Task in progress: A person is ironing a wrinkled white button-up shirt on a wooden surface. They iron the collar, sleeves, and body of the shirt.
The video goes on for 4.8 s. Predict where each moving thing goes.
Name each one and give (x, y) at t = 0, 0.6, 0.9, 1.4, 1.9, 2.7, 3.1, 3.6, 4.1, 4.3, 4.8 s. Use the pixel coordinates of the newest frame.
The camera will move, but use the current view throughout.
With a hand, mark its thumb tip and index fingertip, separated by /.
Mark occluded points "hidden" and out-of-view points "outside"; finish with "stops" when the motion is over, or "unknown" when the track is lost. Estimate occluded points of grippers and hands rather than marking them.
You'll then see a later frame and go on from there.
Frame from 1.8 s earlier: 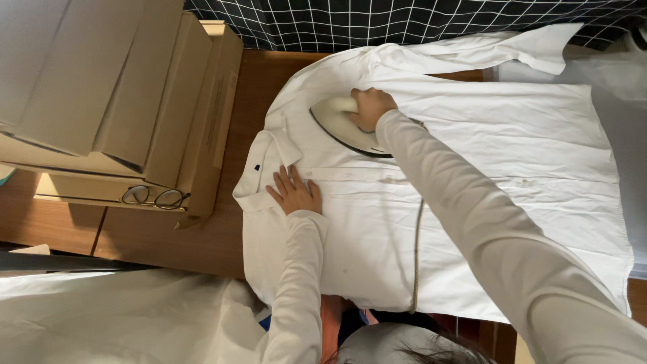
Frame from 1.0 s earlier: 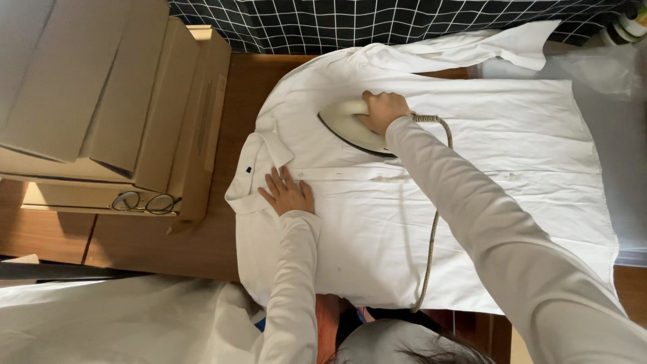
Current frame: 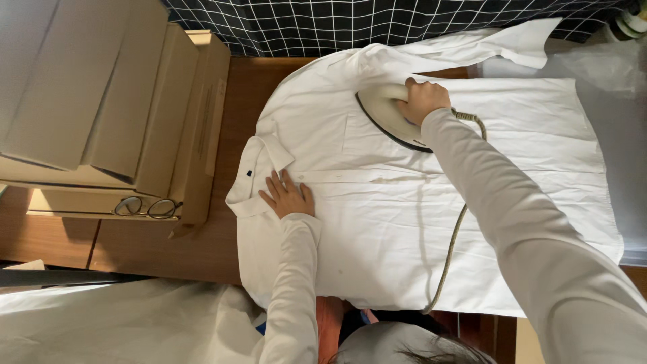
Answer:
cream electric iron: (396, 115) (392, 116) (392, 113) (407, 111) (409, 127) (432, 157) (433, 152) (439, 142) (442, 117) (447, 115) (454, 124)
right hand: (400, 104)/(410, 88) (394, 105)/(405, 92) (397, 101)/(409, 87) (411, 99)/(424, 87) (414, 120)/(420, 102) (440, 152)/(437, 134) (443, 148)/(441, 128) (448, 139)/(447, 117) (445, 109)/(461, 96) (452, 106)/(468, 90) (464, 117)/(474, 100)

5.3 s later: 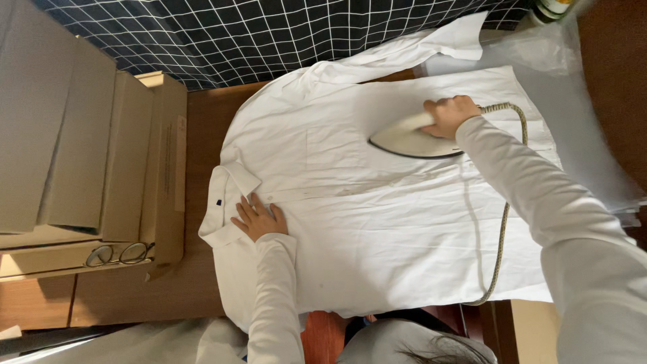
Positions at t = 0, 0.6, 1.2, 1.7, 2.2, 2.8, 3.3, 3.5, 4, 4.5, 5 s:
cream electric iron: (418, 135) (446, 128) (465, 143) (482, 121) (499, 121) (484, 145) (485, 136) (476, 130) (393, 224) (443, 220) (469, 232)
right hand: (423, 130)/(430, 110) (451, 121)/(465, 104) (475, 139)/(481, 118) (492, 113)/(509, 98) (508, 111)/(530, 99) (497, 140)/(501, 118) (492, 129)/(508, 116) (477, 118)/(498, 121) (393, 219)/(399, 213) (454, 209)/(458, 207) (476, 229)/(484, 222)

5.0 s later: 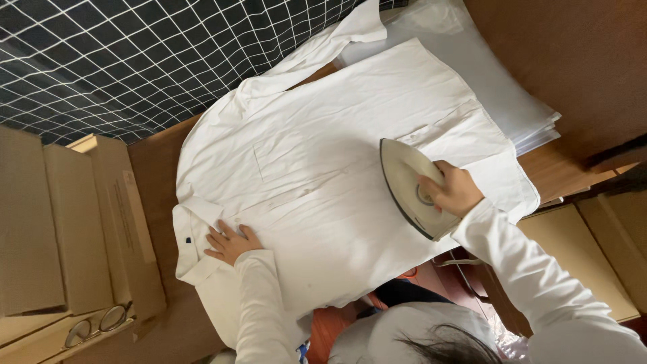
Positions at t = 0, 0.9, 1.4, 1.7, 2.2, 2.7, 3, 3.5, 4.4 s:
cream electric iron: (419, 187) (478, 161) (475, 178) (490, 162) (489, 178) (342, 238) (283, 271) (158, 361) (155, 335)
left hand: (243, 228)/(220, 223) (239, 228)/(218, 223) (239, 228)/(217, 223) (236, 231)/(218, 225) (295, 262)/(297, 251) (390, 302)/(370, 275) (300, 319)/(293, 298) outside (167, 346)/(158, 351)
right hand: (422, 182)/(428, 174) (486, 147)/(494, 155) (484, 170)/(495, 176) (499, 152)/(509, 163) (492, 200)/(495, 195) (358, 287)/(369, 258) (324, 336)/(310, 318) (358, 217)/(349, 194) (366, 212)/(356, 192)

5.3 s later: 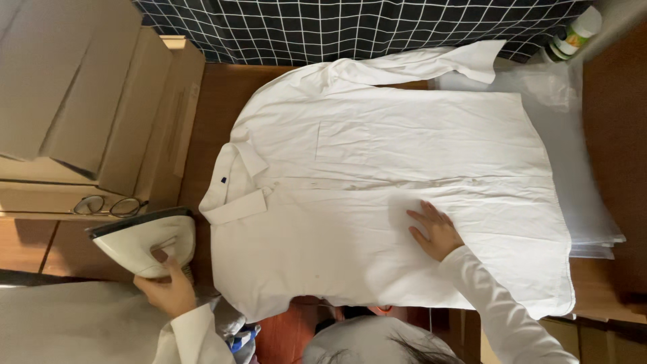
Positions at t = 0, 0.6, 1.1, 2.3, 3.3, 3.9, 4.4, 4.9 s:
left hand: (169, 259)/(153, 268) (293, 146)/(298, 136) (319, 126)/(319, 126) (364, 132)/(334, 109) (331, 163)/(341, 147) (360, 155)/(346, 119) (355, 155)/(342, 133) (171, 266)/(113, 307)
right hand: (413, 229)/(409, 212) (525, 149)/(538, 145) (522, 135)/(537, 142) (480, 74)/(476, 90) (531, 56)/(530, 59) (449, 119)/(453, 100) (441, 115)/(445, 99) (422, 173)/(425, 152)

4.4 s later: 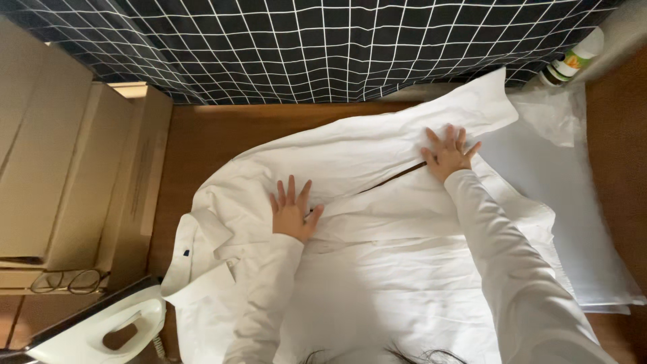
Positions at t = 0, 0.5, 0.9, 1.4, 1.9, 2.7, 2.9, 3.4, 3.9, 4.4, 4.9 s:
cream electric iron: (103, 327) (103, 327) (103, 314) outside (281, 317) (383, 211) (365, 170) (310, 169) (313, 166) (319, 150) (322, 145)
white button-up shirt: (369, 241) (355, 245) stops
left hand: (323, 208)/(310, 182) (113, 360)/outside (110, 327)/(89, 330) outside outside/(260, 347) (314, 218)/(319, 204) (289, 201)/(280, 189) (295, 213)/(264, 189) stops
right hand: (423, 150)/(427, 131) (398, 225)/(403, 200) (390, 227)/(393, 206) (390, 226)/(394, 205) (419, 230)/(409, 239) (386, 210)/(397, 207) (374, 178)/(374, 159) (308, 163)/(312, 149) (313, 159)/(315, 147) (318, 143)/(324, 129) (317, 142)/(330, 125)

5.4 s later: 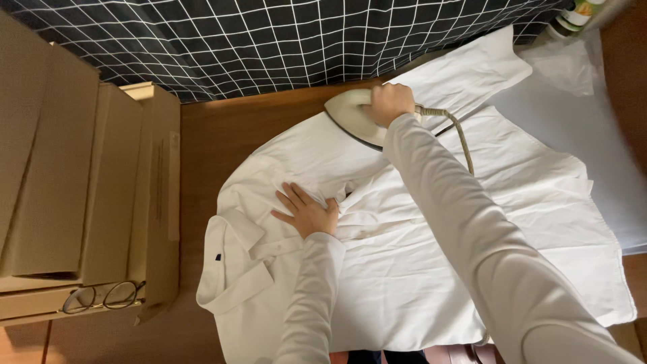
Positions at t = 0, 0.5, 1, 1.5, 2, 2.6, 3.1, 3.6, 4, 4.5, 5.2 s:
cream electric iron: (367, 117) (391, 112) (408, 127) (420, 118) (424, 100) (459, 94) (484, 85) (486, 80) (491, 79) (475, 90) (422, 100)
right hand: (363, 108)/(379, 96) (394, 102)/(406, 85) (415, 119)/(416, 100) (426, 111)/(430, 90) (426, 90)/(442, 74) (467, 80)/(486, 72) (490, 65)/(513, 65) (489, 59)/(517, 57) (496, 59)/(523, 57) (472, 74)/(499, 67) (434, 82)/(433, 74)

